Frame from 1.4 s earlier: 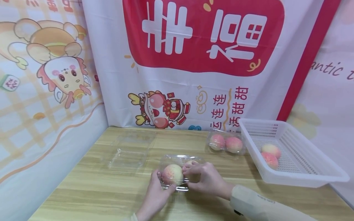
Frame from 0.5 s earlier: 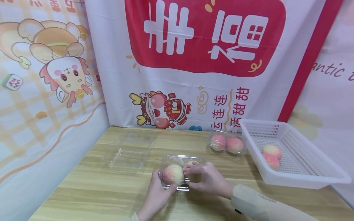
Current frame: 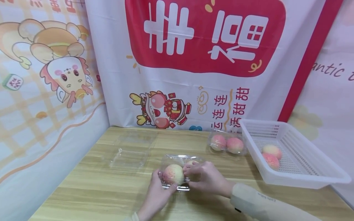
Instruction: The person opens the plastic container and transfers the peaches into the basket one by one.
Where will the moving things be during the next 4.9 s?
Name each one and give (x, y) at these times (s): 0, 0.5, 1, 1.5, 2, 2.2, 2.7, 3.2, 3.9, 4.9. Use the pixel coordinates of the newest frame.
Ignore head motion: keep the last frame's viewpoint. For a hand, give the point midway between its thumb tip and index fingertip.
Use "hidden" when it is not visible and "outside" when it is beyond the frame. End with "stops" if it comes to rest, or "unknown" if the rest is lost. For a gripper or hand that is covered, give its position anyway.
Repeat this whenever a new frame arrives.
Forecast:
clear plastic clamshell container: (183, 173) (183, 173) (183, 174) (183, 173) (183, 173) (183, 172) (184, 170) (184, 167) stops
right hand: (183, 178) (185, 177) (183, 174) (184, 170) (185, 172) (186, 172) (187, 159) (187, 143) (183, 139) (184, 128)

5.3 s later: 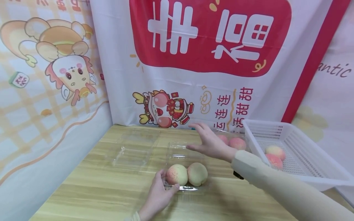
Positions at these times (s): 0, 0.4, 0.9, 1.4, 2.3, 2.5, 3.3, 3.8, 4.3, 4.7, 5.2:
right hand: (185, 135) (184, 145) (185, 155) (190, 158) (188, 174) stops

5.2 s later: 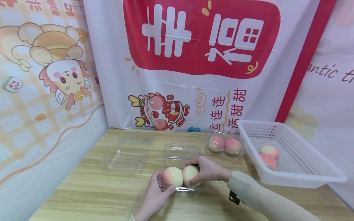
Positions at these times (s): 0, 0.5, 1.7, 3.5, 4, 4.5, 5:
yellow-pink peach: (191, 176) (191, 175) (219, 145) hidden (289, 157) (289, 163) (288, 171)
right hand: (184, 175) (184, 175) (212, 143) unknown

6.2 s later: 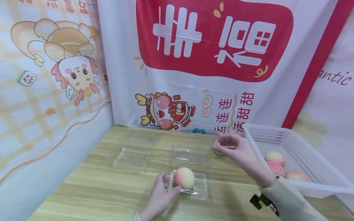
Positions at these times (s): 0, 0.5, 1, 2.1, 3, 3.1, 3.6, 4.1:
right hand: (213, 143) (198, 163) (190, 168) (186, 173) (180, 178) stops

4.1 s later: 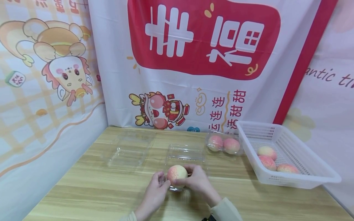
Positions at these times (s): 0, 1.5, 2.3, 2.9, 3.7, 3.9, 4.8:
yellow-pink peach: (177, 176) (179, 175) (180, 171) (180, 169) (185, 161) (187, 158) (217, 121)
right hand: (174, 175) (175, 175) (175, 171) (176, 169) (182, 161) (185, 157) (214, 119)

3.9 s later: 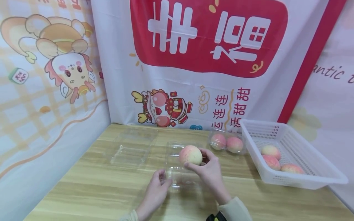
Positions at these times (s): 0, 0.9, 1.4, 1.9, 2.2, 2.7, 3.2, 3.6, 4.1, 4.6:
yellow-pink peach: (190, 157) (220, 120) (256, 106) (273, 124) (280, 133) (284, 145) (284, 152) (287, 155) stops
right hand: (188, 156) (217, 118) (252, 104) (268, 125) (272, 133) (275, 143) (275, 149) (278, 149) (280, 139) (270, 122)

